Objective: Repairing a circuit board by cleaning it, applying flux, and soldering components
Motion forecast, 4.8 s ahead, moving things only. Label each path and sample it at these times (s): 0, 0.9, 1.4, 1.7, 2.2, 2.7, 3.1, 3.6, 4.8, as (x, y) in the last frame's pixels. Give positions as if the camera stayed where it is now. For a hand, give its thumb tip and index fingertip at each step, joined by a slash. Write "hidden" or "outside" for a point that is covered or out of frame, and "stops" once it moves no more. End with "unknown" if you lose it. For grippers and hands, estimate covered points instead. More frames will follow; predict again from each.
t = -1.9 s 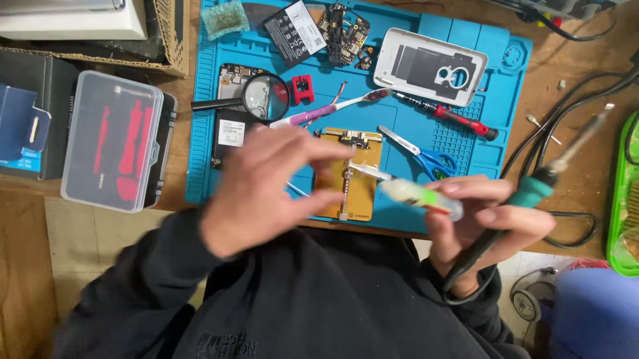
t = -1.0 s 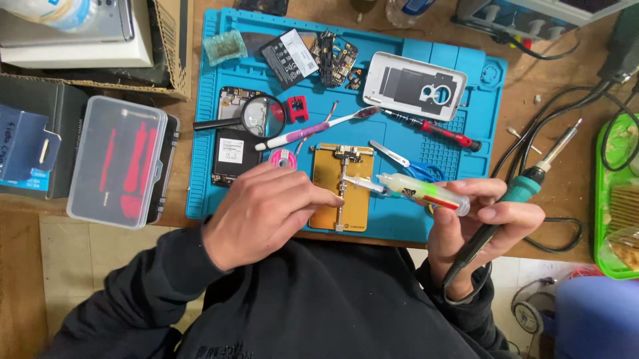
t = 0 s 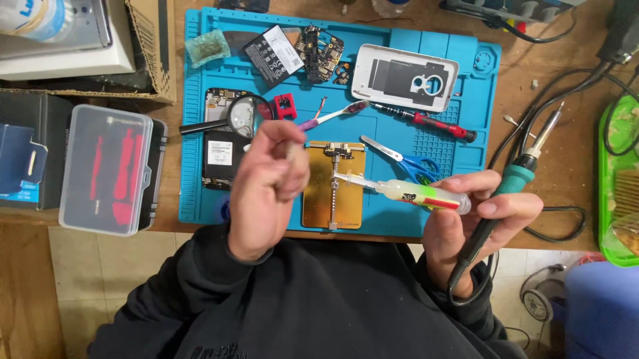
soldering iron with teal grip: (516, 178) (525, 182) (529, 181) (527, 181) (524, 180) (523, 181) (556, 174) (526, 166) (532, 178)
flux tube with green and red label: (421, 195) (428, 206) (431, 209) (428, 208) (423, 207) (420, 205) (465, 185) (455, 178) (443, 190)
white cotton swab: (292, 152) (317, 182) (330, 196) (328, 195) (327, 194) (327, 193) (326, 166) (322, 154) (321, 155)
left hand: (287, 171)/(301, 145) (305, 179)/(303, 176) (321, 193)/(313, 187) (322, 194)/(311, 187) (322, 191)/(310, 186) (320, 185)/(311, 180) (326, 161)/(322, 159) (317, 141)/(318, 151) (326, 145)/(320, 149)
right hand: (449, 207)/(490, 211) (459, 217)/(500, 217) (460, 217)/(503, 218) (458, 220)/(500, 218) (451, 216)/(494, 217) (448, 217)/(495, 216) (482, 197)/(529, 201) (474, 182)/(507, 190) (461, 208)/(511, 198)

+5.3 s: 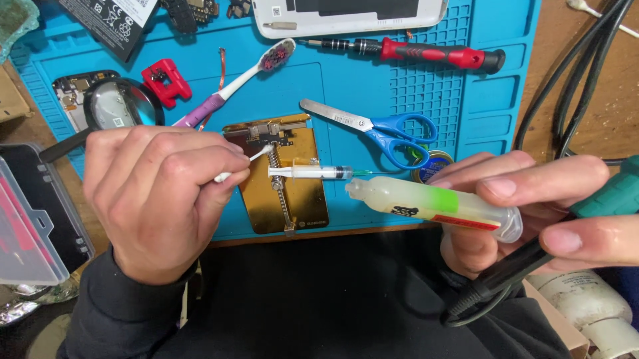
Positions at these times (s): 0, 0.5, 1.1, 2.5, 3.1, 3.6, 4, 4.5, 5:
left hand: (233, 163)/(235, 159) (237, 152)/(237, 156) (240, 157)/(237, 155) (254, 162)/(249, 159) (251, 159)/(245, 157) (249, 155)/(243, 160) (234, 153)/(230, 157) (252, 131)/(242, 146) (244, 141)/(235, 150)
right hand: (467, 236)/(561, 238) (472, 224)/(505, 203) (469, 232)/(490, 187) (469, 219)/(509, 198) (467, 233)/(518, 205) (464, 219)/(550, 219) (467, 216)/(553, 225) (468, 217)/(557, 228) (469, 219)/(561, 231)

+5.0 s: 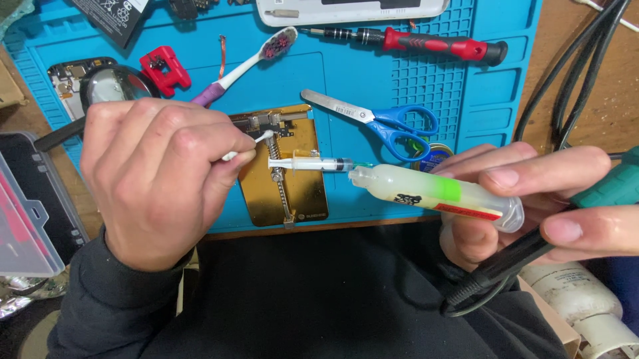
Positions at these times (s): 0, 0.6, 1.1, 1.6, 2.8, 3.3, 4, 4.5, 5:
soldering iron with teal grip: (618, 185) (617, 184) (615, 183) (618, 184) outside outside outside outside outside
flux tube with green and red label: (436, 193) (437, 193) (436, 192) (438, 192) (444, 187) (447, 206) (450, 198) (414, 242) (461, 274)
white cotton swab: (252, 144) (260, 145) (247, 149) (255, 145) (125, 120) (211, 119) (238, 77) (218, 74) (218, 74)
left hand: (244, 131)/(235, 141) (254, 134)/(248, 142) (246, 132)/(234, 144) (241, 115)/(243, 141) (109, 137)/(128, 99) (202, 100)/(193, 114) (198, 63)/(210, 67) (98, 161)/(77, 156) (169, 239)/(161, 221)
right hand: (471, 211)/(564, 222) (469, 211)/(553, 210) (466, 210)/(561, 219) (470, 210)/(561, 217) (486, 231)/(574, 234) (482, 254)/(574, 253) (487, 248)/(573, 242) (457, 310)/(557, 307) (497, 340)/outside

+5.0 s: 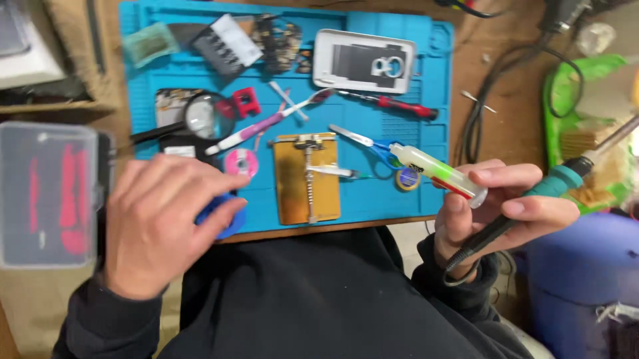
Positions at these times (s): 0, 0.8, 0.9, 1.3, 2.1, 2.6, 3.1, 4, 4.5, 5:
soldering iron with teal grip: (559, 182) (594, 194) (597, 194) (592, 190) (530, 181) (528, 180) (524, 176) (504, 174) (414, 183) (384, 182)
flux tube with green and red label: (439, 174) (445, 170) (447, 169) (444, 170) (393, 196) (393, 200) (389, 199) (376, 121) stops
small green cap: (391, 163) (391, 163) (391, 163) (379, 166) (341, 178) (344, 183) (348, 185) (342, 118) stops
blue spool of solder wire: (226, 214) (226, 214) (226, 214) (226, 214) (226, 214) (226, 214) (226, 214) (226, 214) (226, 214) (210, 222)
left hand: (245, 195)/(242, 180) (366, 187)/(376, 167) (373, 184)/(384, 153) (388, 157)/(383, 165) (356, 191)/(341, 169) (358, 198)/(346, 173) (364, 197)/(347, 181) (363, 129)/(371, 85) (260, 221)/(244, 173) (188, 260)/(222, 200)
right hand: (461, 195)/(514, 210) (486, 195)/(537, 213) (491, 193)/(542, 211) (488, 192)/(538, 210) (435, 213)/(489, 218) (433, 215)/(489, 218) (422, 218)/(479, 217) (514, 254)/(519, 186) (455, 232)/(429, 183) (348, 228)/(381, 214)

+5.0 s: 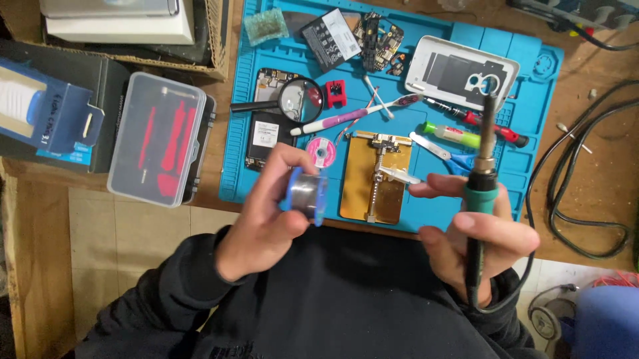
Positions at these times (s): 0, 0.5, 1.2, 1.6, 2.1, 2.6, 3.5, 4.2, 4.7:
soldering iron with teal grip: (480, 196) (464, 192) (480, 210) (477, 214) (490, 196) (487, 213) (492, 202) (516, 198) (505, 211)
blue spool of solder wire: (306, 195) (368, 200) (412, 208) (415, 207) (414, 210) (412, 204) (421, 213) (435, 215) (428, 215)
left hand: (295, 221)/(314, 179) (364, 213)/(370, 181) (385, 214)/(393, 182) (384, 211)/(381, 191) (377, 212)/(372, 215) (393, 211)/(412, 173) (409, 212)/(422, 211) (403, 223)/(395, 219) (386, 200)/(390, 210)
right hand: (427, 234)/(472, 227) (404, 230)/(462, 220) (431, 235)/(475, 234) (425, 237)/(469, 239) (411, 222)/(480, 220) (423, 226)/(484, 241) (428, 222)/(493, 228) (464, 244)/(508, 226) (462, 226)/(498, 237)

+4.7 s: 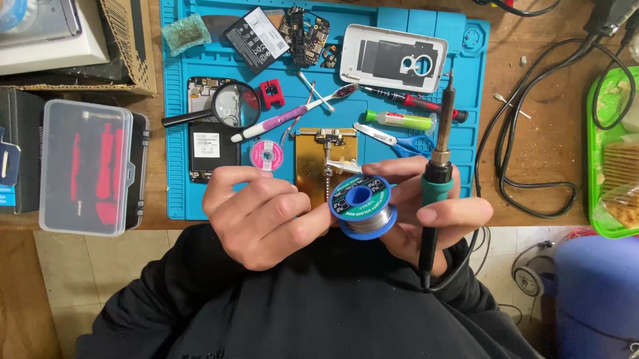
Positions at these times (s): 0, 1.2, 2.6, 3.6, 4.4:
soldering iron with teal grip: (435, 190) (433, 193) (402, 197) (404, 195) (392, 187)
blue spool of solder wire: (362, 206) (367, 203) (341, 188) (330, 192) (314, 211)
left hand: (318, 198)/(328, 207) (342, 241)/(331, 200) (337, 209)/(345, 198) (333, 210)/(344, 205) (334, 201)/(336, 200)
right hand: (399, 212)/(432, 218) (395, 227)/(425, 219) (359, 213)/(402, 222) (367, 227)/(413, 226) (353, 208)/(395, 208)

